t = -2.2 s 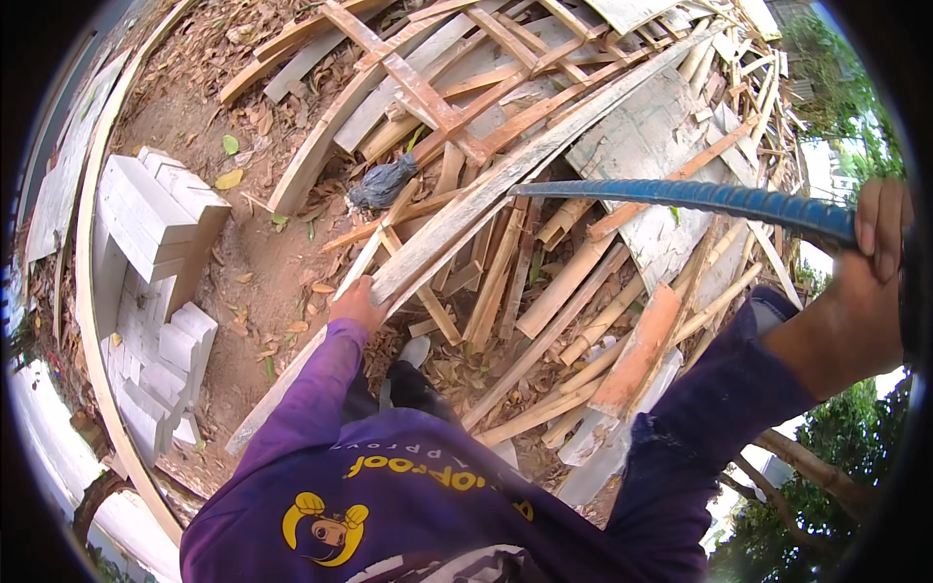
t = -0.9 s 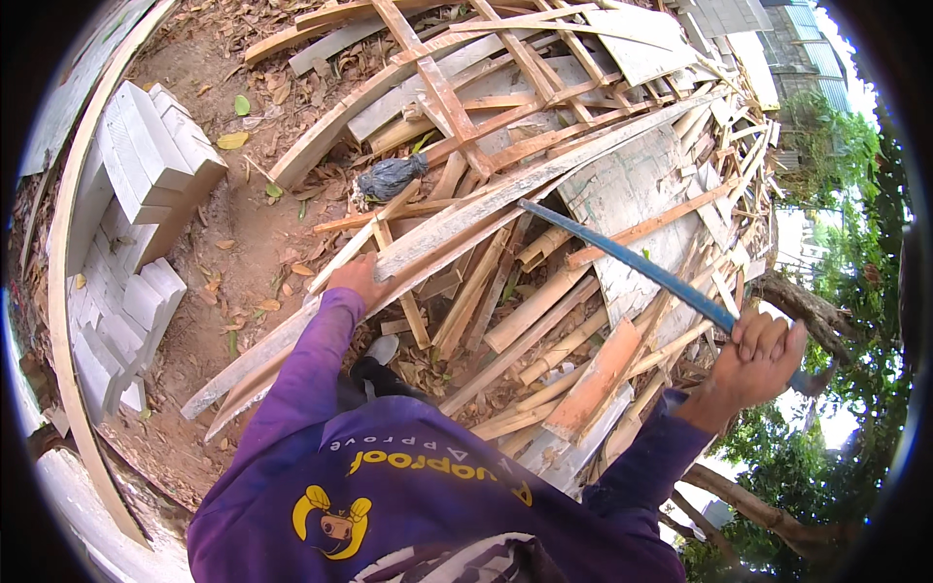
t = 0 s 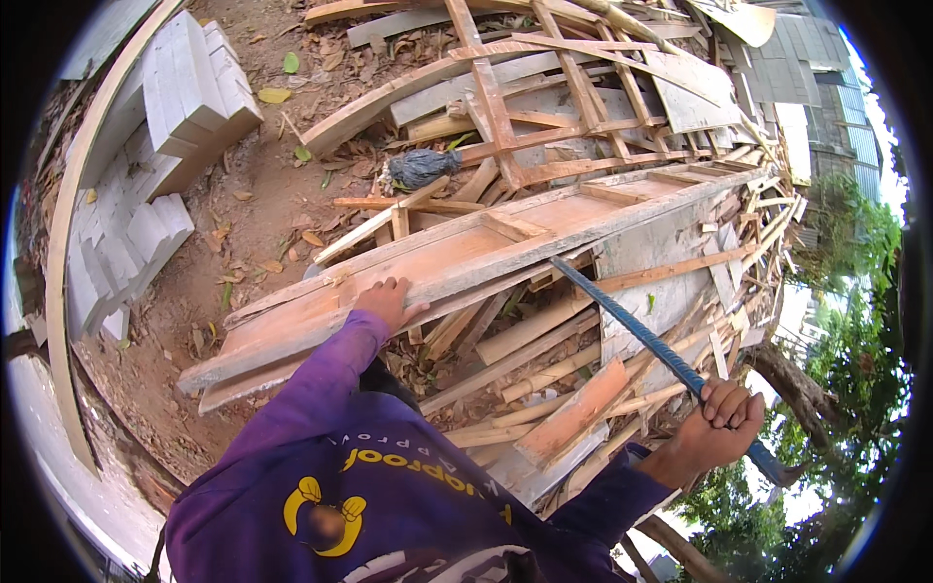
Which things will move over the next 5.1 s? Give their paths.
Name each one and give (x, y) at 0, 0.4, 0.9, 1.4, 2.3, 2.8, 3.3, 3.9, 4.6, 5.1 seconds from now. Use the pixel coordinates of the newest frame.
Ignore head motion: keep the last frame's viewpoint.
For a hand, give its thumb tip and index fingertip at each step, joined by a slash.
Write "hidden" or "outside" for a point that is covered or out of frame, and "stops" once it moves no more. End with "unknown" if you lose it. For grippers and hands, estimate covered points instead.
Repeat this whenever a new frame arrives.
blue rebar crowbar: (663, 350) (648, 354) (651, 380) (714, 298) (724, 234) (808, 286) (748, 232) (747, 219) (768, 209) (767, 215)
long wood-framed plywood panel: (496, 248) (492, 246) (517, 231) (505, 221) (531, 197) (549, 180) (545, 199) (549, 194) (553, 196) (551, 215)
left hand: (427, 305)/(404, 285) (423, 303)/(397, 282) (410, 283)/(386, 263) (400, 260)/(377, 244) (483, 213)/(451, 205) (479, 209)/(441, 208) (486, 236)/(450, 224) (481, 221)/(444, 213) (484, 235)/(449, 222) (493, 258)/(458, 243)
right hand: (763, 394)/(739, 421) (740, 430)/(726, 447) (719, 450)/(698, 468) (813, 326)/(793, 351) (761, 232)/(750, 257) unknown

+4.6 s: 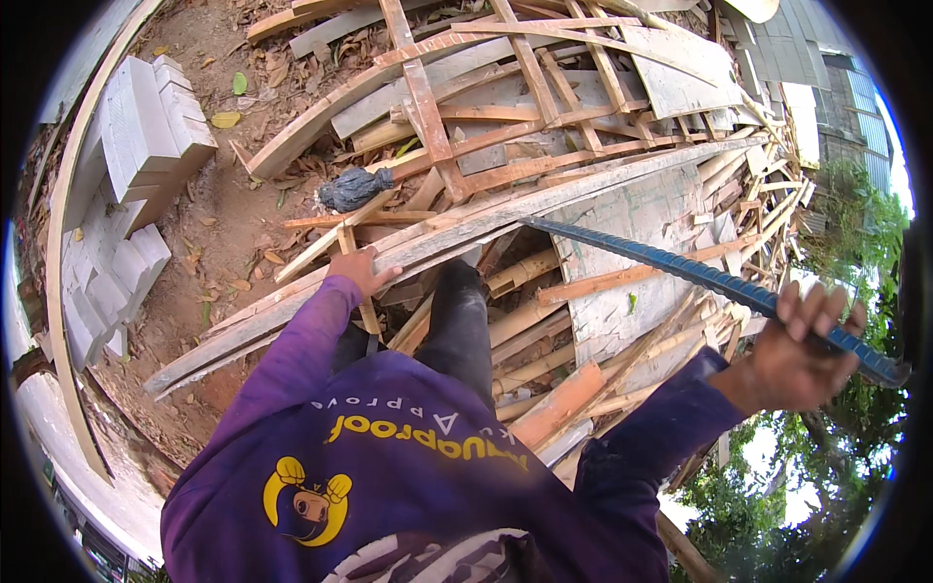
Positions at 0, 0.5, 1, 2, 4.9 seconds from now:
blue rebar crowbar: (714, 280) (711, 290) (707, 300) (648, 325) (692, 359)
long wood-framed plywood panel: (481, 219) (479, 240) (493, 230) (483, 203) (501, 246)
short wooden cross brace: hidden (442, 236) (440, 234) hidden (451, 253)
left hand: (400, 271)/(371, 255) (410, 294)/(381, 275) (406, 295)/(377, 276) (379, 257)/(354, 241) (419, 332)/(392, 308)

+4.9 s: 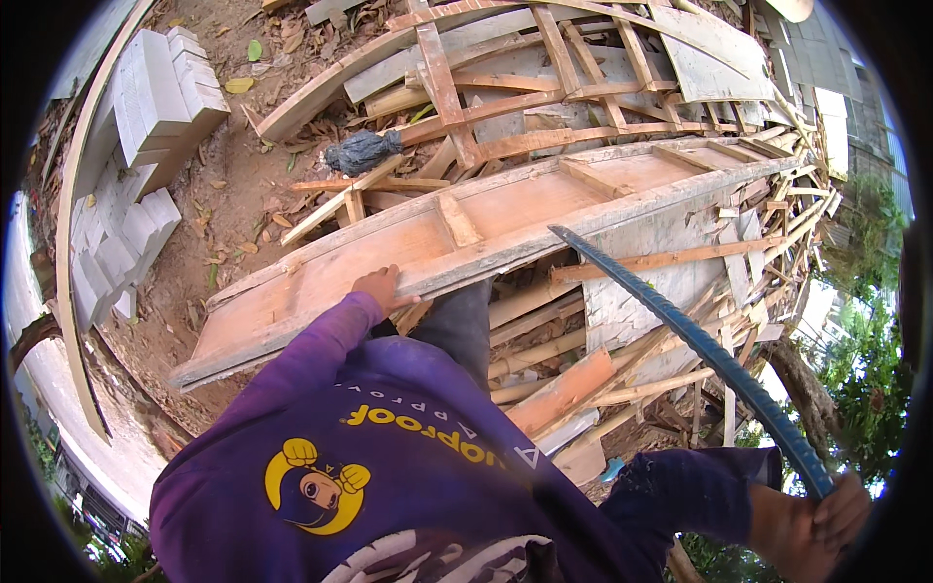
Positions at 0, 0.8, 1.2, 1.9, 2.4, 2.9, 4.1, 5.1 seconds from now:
blue rebar crowbar: (707, 350) (547, 222) (615, 236) (512, 241) (615, 263) (471, 294) (611, 246) (693, 260)
long wood-framed plywood panel: (510, 216) (492, 222) (497, 212) (497, 212) (514, 235) (516, 238) (513, 242) (506, 244)
short wooden cross brace: (458, 220) (460, 233) (454, 241) stops
left hand: (416, 299)/(391, 273) (461, 278)/(433, 236) (594, 250)/(574, 238) (285, 226)/(272, 226) (250, 365)/(272, 376) (254, 367)/(274, 382) (257, 374)/(277, 390) (255, 382)/(276, 395)

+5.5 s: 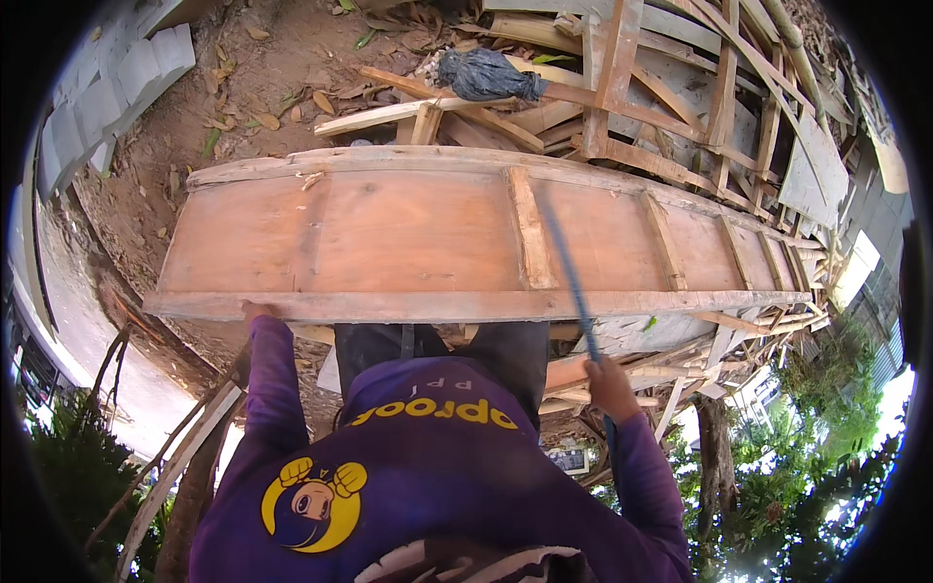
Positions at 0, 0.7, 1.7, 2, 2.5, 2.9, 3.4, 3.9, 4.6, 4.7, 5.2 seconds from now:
blue rebar crowbar: (586, 328) (734, 364) (558, 335) (585, 302) (577, 276) (580, 268) (583, 269) (586, 270) (581, 256) (580, 257) (567, 161)
long wood-framed plywood panel: (576, 240) (570, 234) (568, 237) (567, 237) (573, 234) (575, 233) (564, 239) (565, 240) (573, 227) (577, 226) (597, 204)
short wooden cross brace: (529, 229) (529, 229) (529, 229) (529, 229) (491, 244) (477, 251) (476, 253) (470, 250) (471, 239) stops
left hand: (239, 291)/(257, 307) (243, 299)/(257, 309) (240, 298)/(248, 314) (230, 304)/(232, 321) (503, 200)/(503, 177) (509, 204)/(475, 188) (509, 189)/(470, 180) (502, 186)/(471, 180) (489, 145)/(463, 150) (484, 146)/(462, 148) (479, 145)/(452, 144)
right hand: (607, 379)/(606, 368) (706, 368)/(708, 362) (571, 397)/(581, 390) (590, 369)/(601, 369) (582, 296)/(593, 292) (582, 284)/(592, 283) (581, 284)/(590, 287) (584, 282)/(591, 289) (579, 279)/(589, 281) (576, 273)/(587, 272) (553, 184)/(568, 160)

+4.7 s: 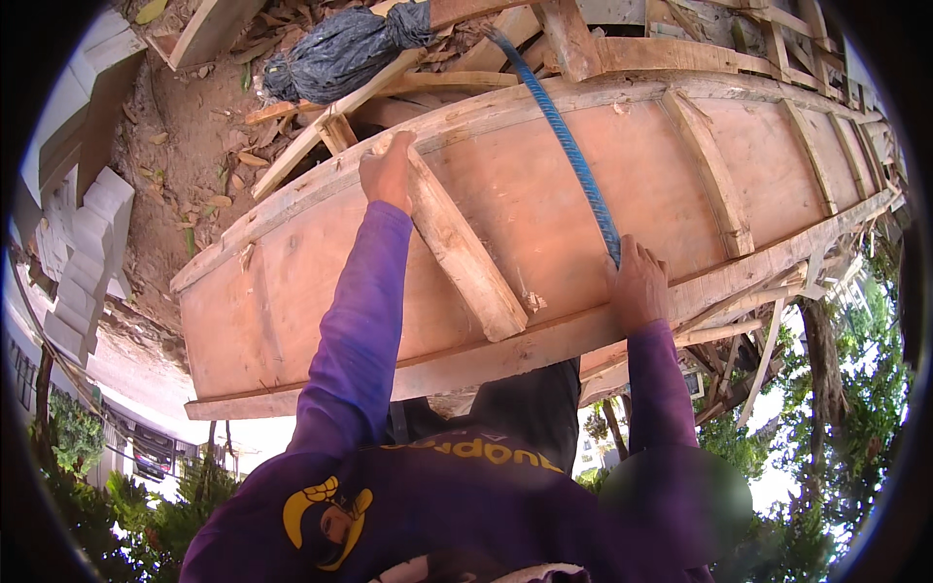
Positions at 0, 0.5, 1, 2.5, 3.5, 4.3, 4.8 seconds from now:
blue rebar crowbar: (608, 233) (540, 98) (522, 71) (534, 83) (555, 157) (602, 237) (668, 403)
long wood-framed plywood panel: (576, 211) (573, 187) (515, 196) (549, 230) (730, 355) (579, 214) (616, 196)
short wooden cross brace: (461, 243) (455, 241) (441, 199) (174, 283) hidden hidden hidden
left hand: (412, 133)/(396, 142) (401, 136)/(381, 144) (390, 134)/(362, 131) (107, 398)/(106, 377) (733, 411)/(792, 308) (438, 358)/(414, 313) (425, 340)/(395, 297)
right hand: (607, 259)/(624, 252) (534, 139)/(540, 96) (497, 111)/(505, 79) (529, 119)/(530, 87) (556, 208)/(576, 186) (611, 262)/(625, 256) (628, 491)/(621, 495)

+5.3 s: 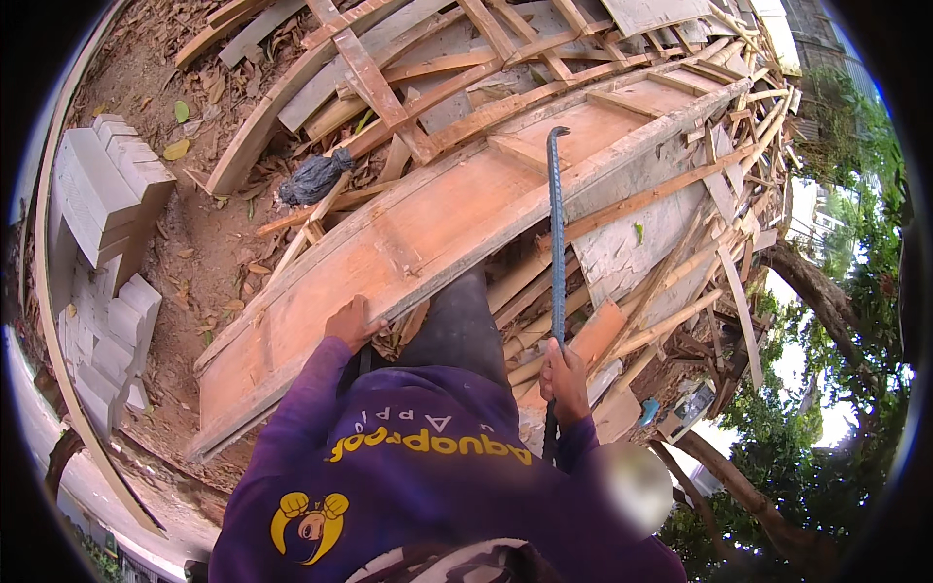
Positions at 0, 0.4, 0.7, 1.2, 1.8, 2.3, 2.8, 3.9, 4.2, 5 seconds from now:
blue rebar crowbar: (558, 284) (739, 294) (703, 312) (661, 217) (628, 197) (624, 247) (613, 260) (673, 216) (639, 136) hidden
long wood-framed plywood panel: (459, 216) (445, 182) (418, 161) (421, 173) stops
left hand: (386, 320)/(363, 304) (340, 271)/(324, 256) (325, 244)/(301, 220) (339, 245)/(313, 236) (340, 246)/(312, 234) (341, 245)/(312, 236) (340, 243)/(309, 232) (341, 248)/(312, 235) stops
right hand: (554, 338)/(551, 359) (666, 344)/(645, 359) (835, 343)/(806, 340) unknown

